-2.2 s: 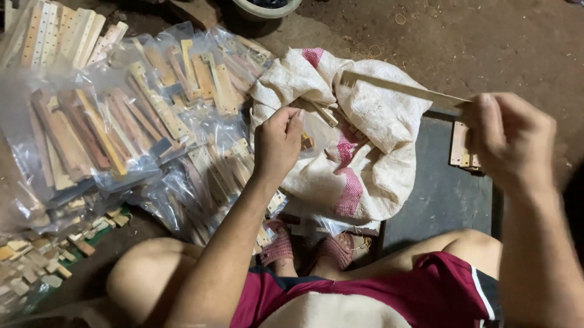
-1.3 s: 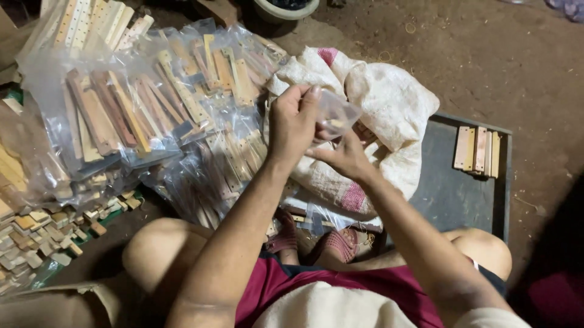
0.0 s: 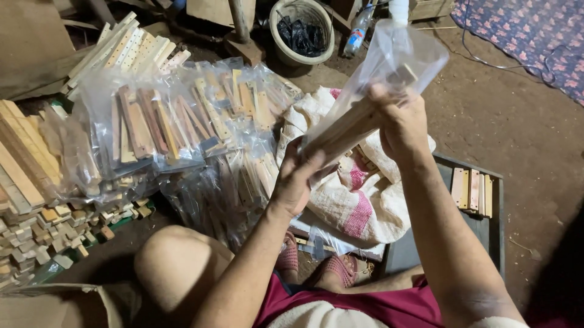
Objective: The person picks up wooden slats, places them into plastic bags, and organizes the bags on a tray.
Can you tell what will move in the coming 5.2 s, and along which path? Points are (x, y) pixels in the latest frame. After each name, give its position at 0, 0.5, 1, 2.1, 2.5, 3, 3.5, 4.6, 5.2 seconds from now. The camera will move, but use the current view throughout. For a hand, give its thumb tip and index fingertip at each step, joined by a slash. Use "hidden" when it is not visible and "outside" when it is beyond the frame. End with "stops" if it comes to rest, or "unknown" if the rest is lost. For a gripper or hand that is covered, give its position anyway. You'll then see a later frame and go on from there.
white woven sack with pink stripe: (351, 178) (351, 178) (351, 178) (351, 178) (377, 156) (384, 154) (368, 151) stops
clear plastic bag of slats: (370, 102) (345, 120) (279, 125) (259, 186) stops
clear plastic bag: hidden hidden hidden hidden hidden (342, 244) (346, 237) (395, 196) (398, 209)
left hand: (324, 150)/(310, 134) (302, 144)/(303, 137) (298, 154)/(287, 143) (304, 137)/(314, 141) (376, 202)/(371, 185) (359, 166)/(360, 166) (351, 150)/(351, 141) (381, 230)/(380, 222) (407, 198)/(394, 206)
right hand: (369, 90)/(372, 84) (349, 94)/(350, 120) (290, 137)/(290, 103) (312, 151)/(298, 144) (449, 181)/(444, 186) (350, 240)/(352, 240) (366, 226)/(365, 222) (417, 180)/(411, 181) (391, 208)/(400, 213)

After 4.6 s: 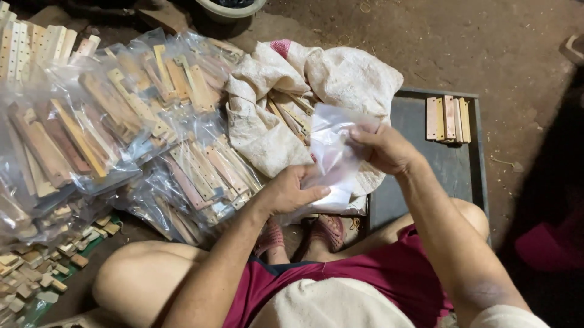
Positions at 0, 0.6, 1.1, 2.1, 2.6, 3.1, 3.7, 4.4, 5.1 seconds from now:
clear plastic bag: (333, 155) (338, 168) (352, 164) (370, 140) (396, 126) (436, 101) (422, 103) (422, 105) (396, 105)
pale pink wooden slat: (431, 118) (431, 118) (431, 118) (431, 118) (434, 116) (438, 114) (535, 80) (455, 95) (388, 108)
left hand: (324, 194)/(324, 185) (343, 155)/(335, 165) (354, 158)/(348, 159) (352, 139)/(355, 117) (388, 109)/(386, 109) (427, 81)/(428, 81) (418, 82)/(414, 87) (416, 85)/(417, 88) (385, 89)/(387, 89)
right hand: (353, 131)/(349, 133) (330, 169)/(340, 172) (343, 170)/(354, 175) (383, 133)/(389, 132) (447, 93)/(434, 100) (433, 137)/(444, 138) outside (455, 79)/(452, 84) (446, 138)/(458, 140)

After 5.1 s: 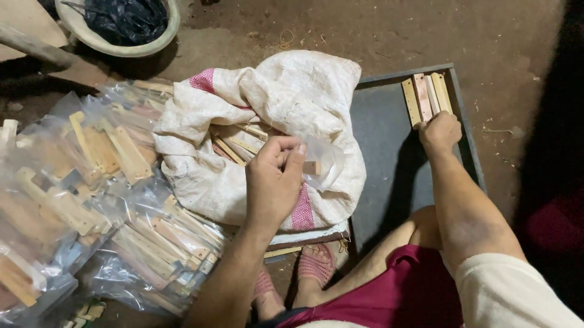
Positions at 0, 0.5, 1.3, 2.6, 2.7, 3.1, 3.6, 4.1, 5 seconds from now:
clear plastic bag: (319, 164) (327, 167) (304, 185) (124, 237) (127, 235) (159, 242) (187, 234) (195, 227) (197, 231)
reddish wooden slat: (422, 97) (450, 118) (305, 201) hidden hidden hidden hidden hidden hidden
long wooden slat with holes: hidden hidden hidden hidden (248, 177) (261, 165) (241, 179) hidden hidden
left hand: (300, 149)/(305, 145) (309, 152)/(312, 152) (289, 167)/(292, 169) (80, 228)/(97, 219) (85, 226)/(101, 218) (125, 228)/(138, 220) (162, 219)/(168, 218) (180, 215)/(186, 211) (183, 232)/(187, 224)
right hand: (419, 125)/(434, 125) (504, 94)/(502, 99) (296, 175)/(330, 134) (243, 181)/(248, 180) (245, 171)/(248, 169) (254, 164)/(262, 154) (315, 144)/(331, 162) (214, 215)/(225, 215) (220, 191)/(217, 179)

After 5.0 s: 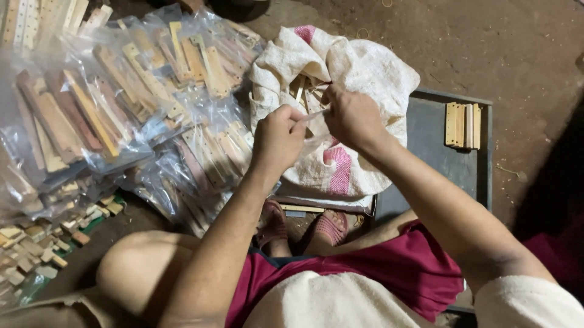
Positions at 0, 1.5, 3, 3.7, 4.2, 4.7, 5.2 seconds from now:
clear plastic bag: (313, 132) (314, 125) (311, 142) (307, 139) (302, 96) (302, 116) (276, 133)
left hand: (304, 127)/(306, 124) (297, 111)/(299, 113) (305, 132)/(307, 132) (301, 153)/(300, 101) (316, 92)/(295, 93) (310, 114)/(300, 96) (251, 78)/(255, 75)
right hand: (330, 113)/(330, 103) (373, 99)/(374, 96) (315, 141)/(319, 137) (314, 127)/(309, 123) (295, 173)/(298, 155) (287, 179)/(291, 168) (285, 197)/(287, 187)

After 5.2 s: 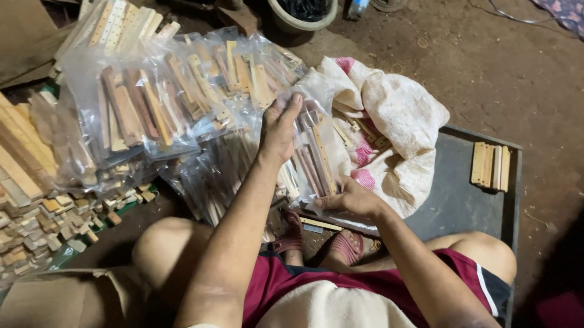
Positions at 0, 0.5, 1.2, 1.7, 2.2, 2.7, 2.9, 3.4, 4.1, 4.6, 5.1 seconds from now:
white woven sack with pink stripe: (376, 135) (376, 135) (376, 135) (370, 135) (373, 116) (370, 114) (370, 117) (371, 114) (373, 123) stops
clear plastic bag: (315, 146) (239, 86) (172, 89) (172, 100) stops
clear plastic bag: hidden hidden hidden hidden hidden hidden hidden (365, 168) (383, 173) (397, 163) (397, 148)
left hand: (300, 95)/(303, 94) (249, 111)/(243, 114) (187, 109)/(171, 93) (342, 217)/(351, 180) (349, 123)/(355, 116) (345, 129)/(349, 120) (347, 133)/(351, 127) (350, 144)/(353, 136) (382, 156)/(382, 166) (368, 168)/(378, 164) (396, 145)/(393, 148)
right hand: (313, 207)/(316, 198) (241, 143)/(251, 133) (228, 117)/(227, 102) (358, 221)/(354, 217) (355, 193)/(357, 191) (365, 179)/(384, 166) (370, 185)/(382, 176) (363, 185)/(366, 187) (410, 172)/(402, 172) (440, 143)/(433, 148) (383, 159)/(399, 162)

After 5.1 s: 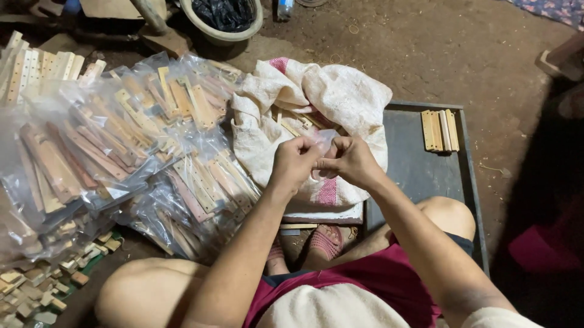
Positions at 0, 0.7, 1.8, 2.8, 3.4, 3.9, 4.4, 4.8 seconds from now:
clear plastic bag: (323, 150) (335, 141) (389, 142) (376, 138) (373, 138) (400, 137) (402, 134) (374, 133)
tan wooden slat: (427, 131) (427, 131) (429, 134) (394, 128) hidden hidden hidden hidden
tan wooden slat: hidden hidden hidden (451, 123) (451, 123) (441, 134) (472, 116) (424, 108)
left hand: (320, 147)/(320, 151) (322, 139)/(325, 137) (385, 131)/(380, 131) (377, 119)/(377, 121) (368, 120)/(369, 121) (398, 122)/(396, 124) (398, 116)/(394, 119) (374, 110)/(370, 113)
right hand: (311, 164)/(328, 163) (350, 134)/(346, 146) (429, 151)/(435, 151) (404, 118)/(417, 113) (410, 126)/(408, 126) (429, 155)/(435, 156) (479, 119)/(483, 121) (432, 113)/(435, 115)

